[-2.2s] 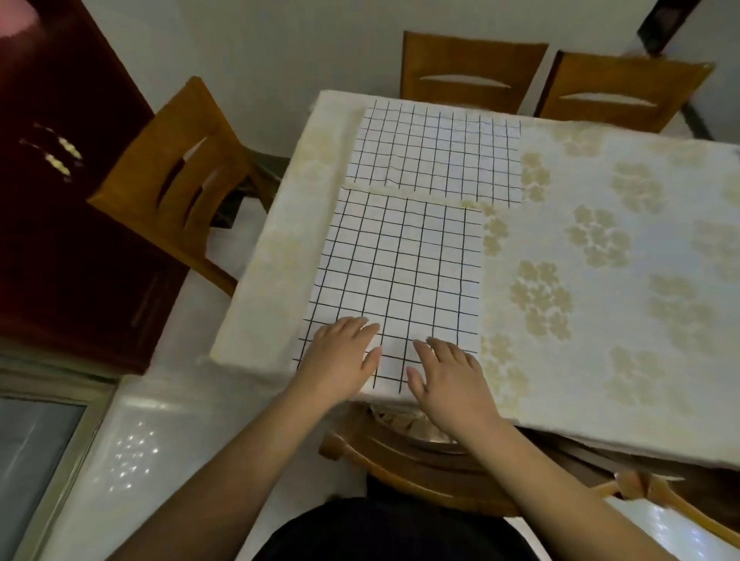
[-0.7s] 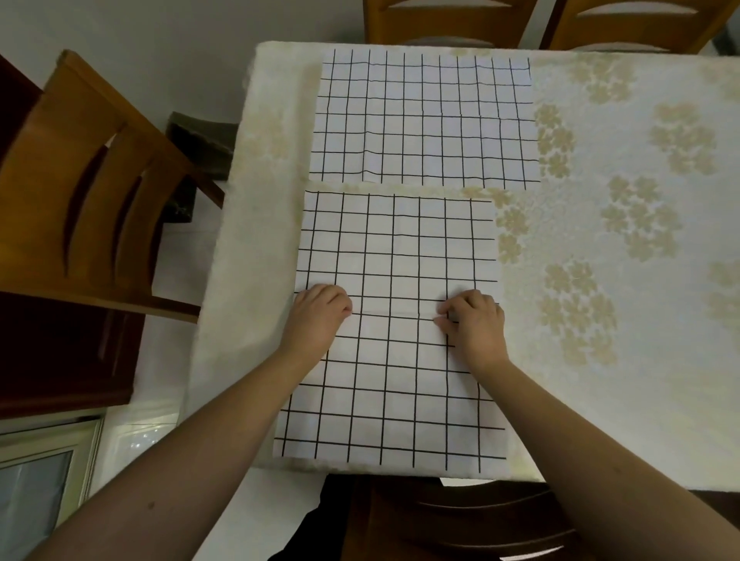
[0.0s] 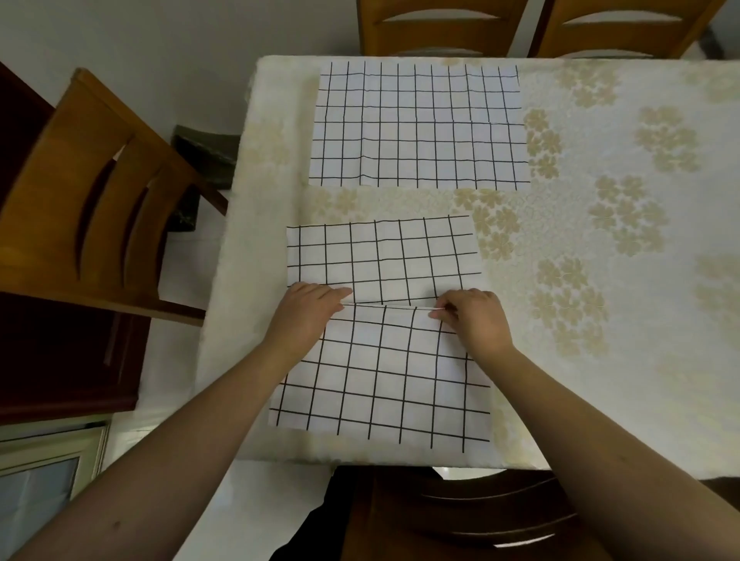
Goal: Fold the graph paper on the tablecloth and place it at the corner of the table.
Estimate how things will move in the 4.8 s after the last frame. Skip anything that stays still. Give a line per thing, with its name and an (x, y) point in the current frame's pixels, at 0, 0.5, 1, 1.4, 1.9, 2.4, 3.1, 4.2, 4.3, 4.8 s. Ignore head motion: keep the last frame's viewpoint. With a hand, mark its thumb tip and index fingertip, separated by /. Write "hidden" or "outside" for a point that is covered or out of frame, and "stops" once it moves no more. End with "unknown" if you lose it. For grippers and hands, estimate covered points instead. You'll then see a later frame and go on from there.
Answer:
white sheet with black grid: (384, 315) (384, 327) (389, 286) (393, 265) (388, 332) stops
left hand: (335, 310)/(342, 293) (329, 313)/(324, 321) (321, 233)/(314, 240) (297, 278)/(306, 275) (277, 410)/(291, 395) (276, 404)/(290, 396) (356, 388)/(361, 343) (318, 353)/(322, 329) (323, 340)/(330, 320) (381, 292)/(388, 274)
right hand: (431, 313)/(440, 313) (449, 332)/(455, 326) (483, 245)/(479, 243) (491, 302)/(479, 298) (459, 412)/(448, 393) (397, 411)/(401, 377) (387, 421)/(392, 378) (439, 385)/(444, 364) (416, 381)/(417, 363) (391, 391)/(387, 404)

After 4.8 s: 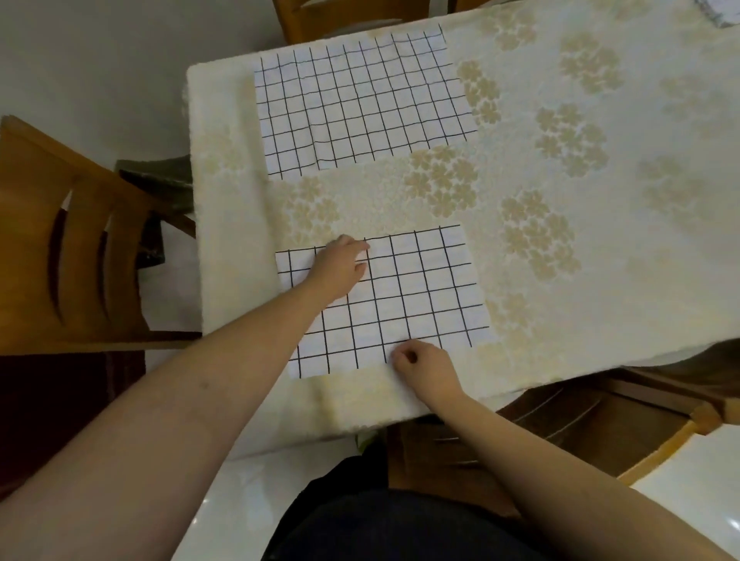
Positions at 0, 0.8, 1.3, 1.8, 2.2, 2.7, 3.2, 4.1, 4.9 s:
white sheet with black grid: (383, 301) (382, 301) (372, 305) (344, 316) (352, 332) (363, 304) (384, 224) (394, 318) (395, 315)
left hand: (364, 264)/(366, 246) (372, 244)/(359, 235) (362, 253)/(355, 235) (312, 272)/(306, 269) (303, 308)/(289, 291) (295, 283)/(294, 262) (295, 237)/(302, 225) (402, 354)/(399, 321) (405, 349)/(395, 311)
right hand: (396, 351)/(395, 363) (398, 361)/(390, 360) (401, 362)/(399, 358) (389, 345)/(386, 349) (418, 318)/(421, 323) (430, 254)/(427, 244) (466, 239)/(470, 234) (427, 338)/(429, 309) (464, 303)/(480, 287)

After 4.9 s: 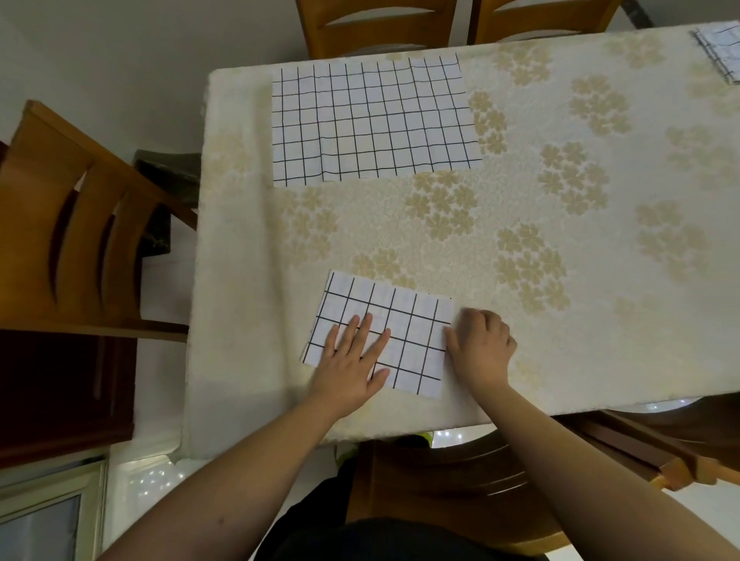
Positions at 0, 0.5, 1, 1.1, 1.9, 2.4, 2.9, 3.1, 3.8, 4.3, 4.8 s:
white sheet with black grid: (379, 332) (379, 334) (382, 342) (378, 342) (382, 342) (394, 348) (396, 351) (390, 339) (388, 364) (386, 356) (379, 354)
left hand: (385, 366)/(380, 328) (387, 369)/(371, 324) (332, 361)/(330, 376) (336, 369)/(332, 394) (357, 364)/(347, 361) (347, 352)/(345, 351) (342, 351)/(348, 340) (337, 345)/(341, 338) (344, 350)/(344, 336) (341, 346)/(342, 325) (364, 364)/(359, 328)
right hand: (449, 328)/(467, 313) (432, 328)/(440, 326) (443, 333)/(466, 324) (442, 321)/(461, 305) (400, 312)/(418, 308) (424, 330)/(434, 333) (432, 335)/(435, 339) (432, 336)/(423, 328) (428, 342)/(427, 328) (438, 329)/(436, 315) (382, 361)/(385, 330)

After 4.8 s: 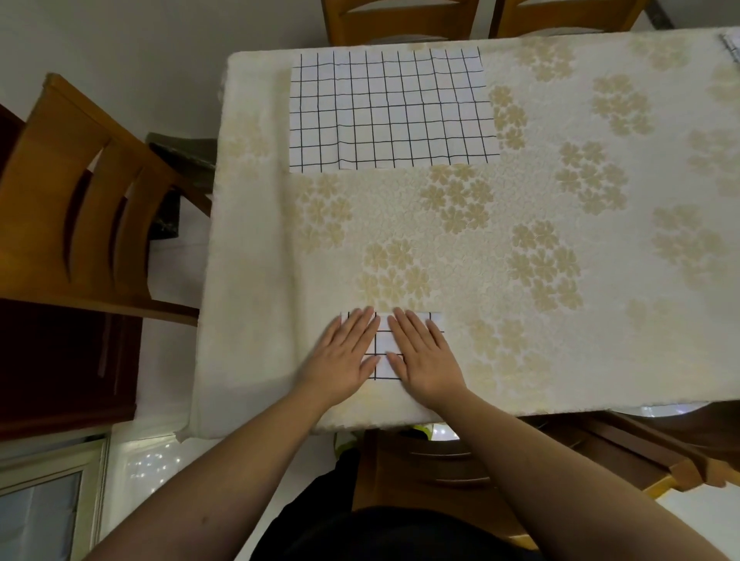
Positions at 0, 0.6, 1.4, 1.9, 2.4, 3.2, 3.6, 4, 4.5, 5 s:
white sheet with black grid: (388, 345) (391, 346) (384, 351) (382, 341) (397, 341) (571, 432) outside outside outside outside
left hand: (374, 354)/(370, 318) (351, 331)/(358, 308) (336, 319)/(344, 323) (340, 345)/(344, 331) (345, 335)/(342, 341) (503, 398)/(502, 388) outside outside outside outside
right hand: (392, 351)/(396, 321) (405, 334)/(423, 309) (424, 326)/(422, 339) (417, 342)/(417, 352) (433, 355)/(444, 357) (633, 474)/(612, 460) outside outside outside outside

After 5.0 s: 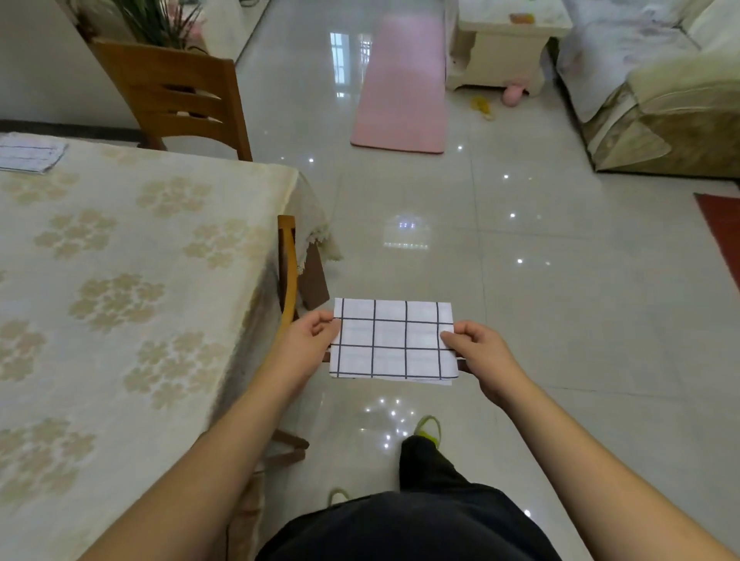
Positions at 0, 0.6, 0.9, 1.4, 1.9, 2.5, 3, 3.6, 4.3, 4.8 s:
white sheet with black grid: (393, 340) (431, 258) (410, 223) (382, 163) (381, 124) (354, 88) (304, 62) (273, 36) (227, 15) (177, 10)
left hand: (339, 320)/(347, 320) (385, 249)/(384, 250) (367, 220)/(365, 225) (342, 159)/(348, 162) (348, 122)/(346, 125) (321, 92)/(323, 98) (275, 66)/(275, 72) (247, 43)/(250, 47) (207, 27)/(208, 25) (156, 17)/(157, 21)
right hand: (442, 335)/(441, 339) (470, 245)/(467, 250) (446, 210)/(446, 214) (413, 150)/(413, 153) (407, 111)/(408, 114) (374, 71)/(375, 73) (323, 45)/(325, 47) (286, 22)/(289, 23) (234, 0)/(236, 6) outside/(187, 2)

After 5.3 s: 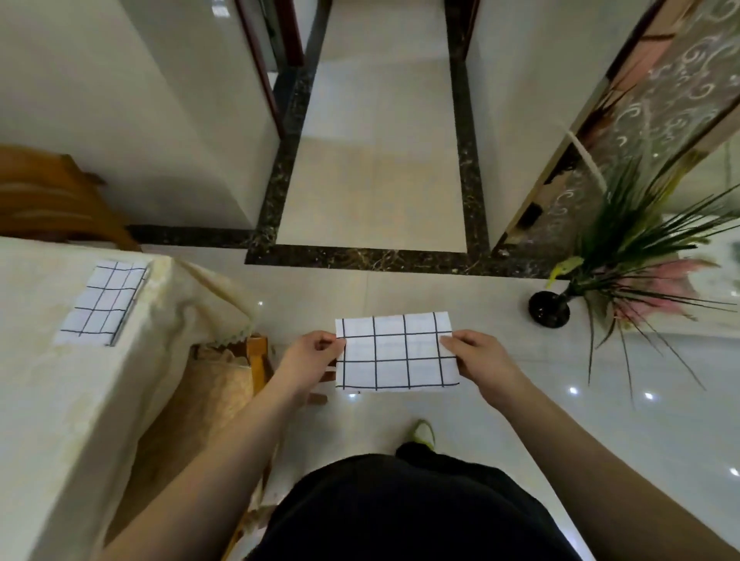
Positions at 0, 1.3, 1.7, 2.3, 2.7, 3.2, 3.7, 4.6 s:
white sheet with black grid: (395, 352) (283, 237) (234, 232) (189, 226) (150, 267) (112, 297) (111, 303) (107, 305)
left hand: (346, 338)/(347, 344) (231, 248)/(241, 251) (188, 253)/(200, 256) (154, 255)/(164, 253) (107, 297)/(117, 298) (69, 333)/(77, 335) (68, 339)/(70, 345) (104, 313)/(74, 320)
right hand: (441, 338)/(438, 342) (305, 206)/(308, 210) (246, 199)/(246, 203) (189, 192)/(193, 198) (155, 232)/(159, 235) (119, 259)/(122, 261) (113, 266)/(117, 264) (105, 303)/(88, 296)

